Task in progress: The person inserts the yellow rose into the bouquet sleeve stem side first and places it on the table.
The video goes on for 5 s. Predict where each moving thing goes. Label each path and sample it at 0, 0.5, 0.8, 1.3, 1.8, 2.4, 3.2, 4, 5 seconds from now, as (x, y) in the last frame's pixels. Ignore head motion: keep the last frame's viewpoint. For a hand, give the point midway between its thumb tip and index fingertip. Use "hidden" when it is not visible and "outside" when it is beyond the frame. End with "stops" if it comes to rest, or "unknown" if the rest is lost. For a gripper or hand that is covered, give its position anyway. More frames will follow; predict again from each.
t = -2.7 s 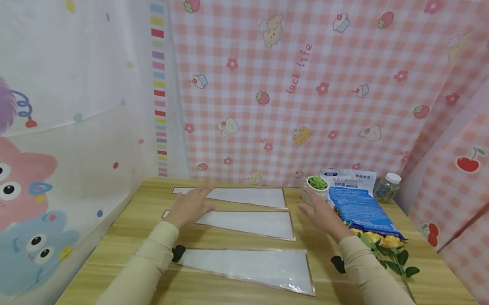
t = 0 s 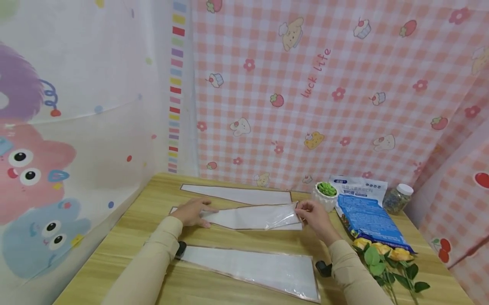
clear tapered bouquet sleeve: (243, 219) (242, 218) (242, 217) (241, 215) (241, 211) (231, 218) (230, 222) (234, 214) (230, 215)
right hand: (293, 207) (292, 208) (288, 202) (283, 208) (281, 210) (278, 213) (283, 211) (283, 220) (307, 217)

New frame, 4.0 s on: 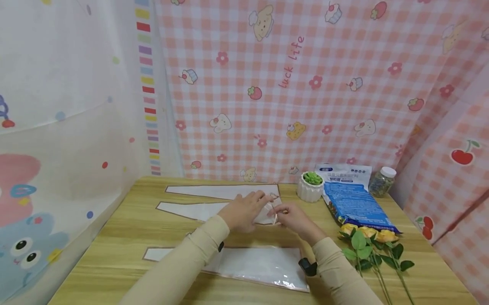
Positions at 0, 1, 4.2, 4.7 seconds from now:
clear tapered bouquet sleeve: (220, 212) (216, 214) (209, 220) (209, 219)
left hand: (264, 211) (261, 213) (257, 218) (257, 218)
right hand: (270, 214) (293, 208) unknown

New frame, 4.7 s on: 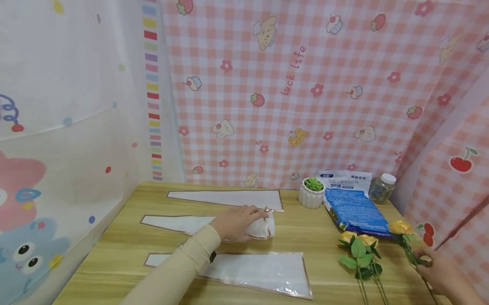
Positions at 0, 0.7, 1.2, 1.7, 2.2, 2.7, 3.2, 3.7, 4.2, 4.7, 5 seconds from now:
yellow rose with stem: hidden (413, 232) (417, 215) (414, 207) (412, 198) (403, 196) (389, 194) (371, 193) (355, 193) (340, 194) (325, 200)

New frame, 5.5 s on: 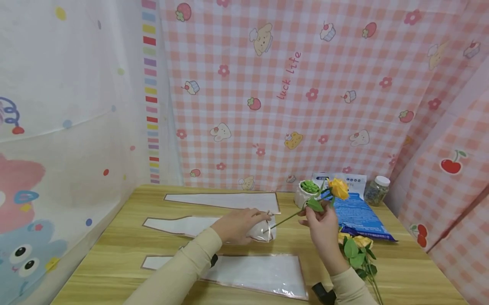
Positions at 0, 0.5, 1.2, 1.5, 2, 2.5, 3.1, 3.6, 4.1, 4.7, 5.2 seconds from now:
yellow rose with stem: (312, 205) (311, 209) (304, 212) (301, 212) (297, 214) (298, 215) (299, 215) (299, 215) (297, 216) (295, 221) (293, 221)
left hand: (260, 225) (261, 223) (264, 221) (263, 219) (262, 216) (262, 214) (263, 211) (261, 210) (261, 211) (259, 214) (260, 218)
right hand: (305, 202) (304, 204) (297, 208) (293, 212) (293, 215) (294, 216) (293, 217) (294, 234) (328, 216) (322, 212) (320, 213)

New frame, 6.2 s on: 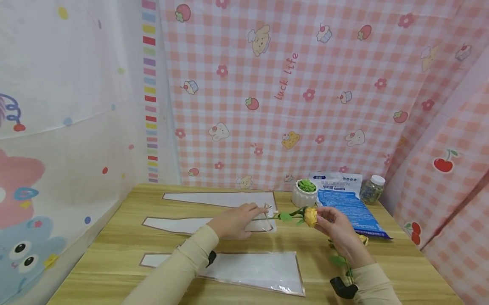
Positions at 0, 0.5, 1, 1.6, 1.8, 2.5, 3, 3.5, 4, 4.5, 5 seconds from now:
yellow rose with stem: (283, 217) (278, 216) (276, 216) (273, 218) (273, 219) (272, 220) (267, 220) (265, 223) (262, 224) (257, 224) (255, 225)
right hand: (311, 211) (306, 211) (303, 212) (301, 215) (301, 218) (301, 215) (296, 211) (296, 214) (291, 215) (285, 215) (283, 219)

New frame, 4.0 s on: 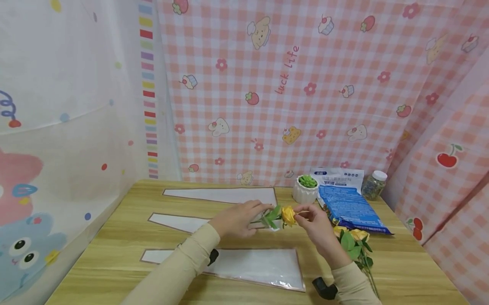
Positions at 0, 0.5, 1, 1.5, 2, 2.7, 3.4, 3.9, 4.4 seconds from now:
yellow rose with stem: (262, 219) (257, 220) (255, 221) (255, 221) (252, 221) (244, 222) (234, 221) (222, 220) (217, 221)
right hand: (292, 211) (286, 211) (283, 215) (282, 215) (280, 216) (273, 216) (267, 219) (263, 218) (262, 212)

